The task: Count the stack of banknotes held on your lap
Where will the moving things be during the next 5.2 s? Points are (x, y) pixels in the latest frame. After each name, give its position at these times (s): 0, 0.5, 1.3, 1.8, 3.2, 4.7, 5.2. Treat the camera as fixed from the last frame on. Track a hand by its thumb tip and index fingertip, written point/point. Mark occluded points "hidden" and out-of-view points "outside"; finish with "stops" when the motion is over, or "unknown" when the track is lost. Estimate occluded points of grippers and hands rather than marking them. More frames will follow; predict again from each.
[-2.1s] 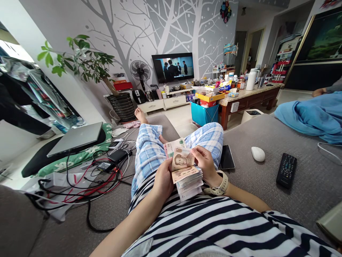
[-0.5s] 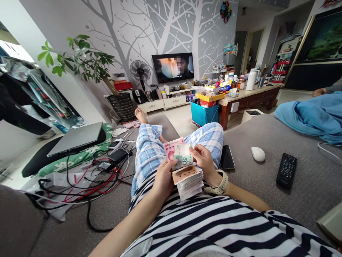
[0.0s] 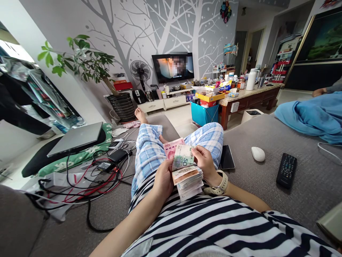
right hand: (192, 149)/(196, 158) (192, 150)/(197, 160) (192, 150)/(195, 159) (193, 149)/(190, 159) (190, 151)/(193, 159) (190, 147)/(191, 150) (189, 145)/(188, 148)

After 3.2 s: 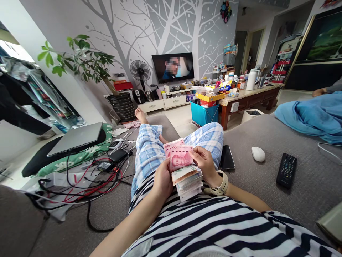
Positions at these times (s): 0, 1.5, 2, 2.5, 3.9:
left hand: (175, 159)/(176, 159) (172, 160)/(175, 160) (171, 155)/(174, 154) (172, 157)/(175, 156) (168, 162)/(171, 163)
right hand: (190, 152)/(193, 159) (190, 147)/(191, 150) (188, 145)/(187, 148) (188, 148)/(188, 152) (187, 152)/(190, 161)

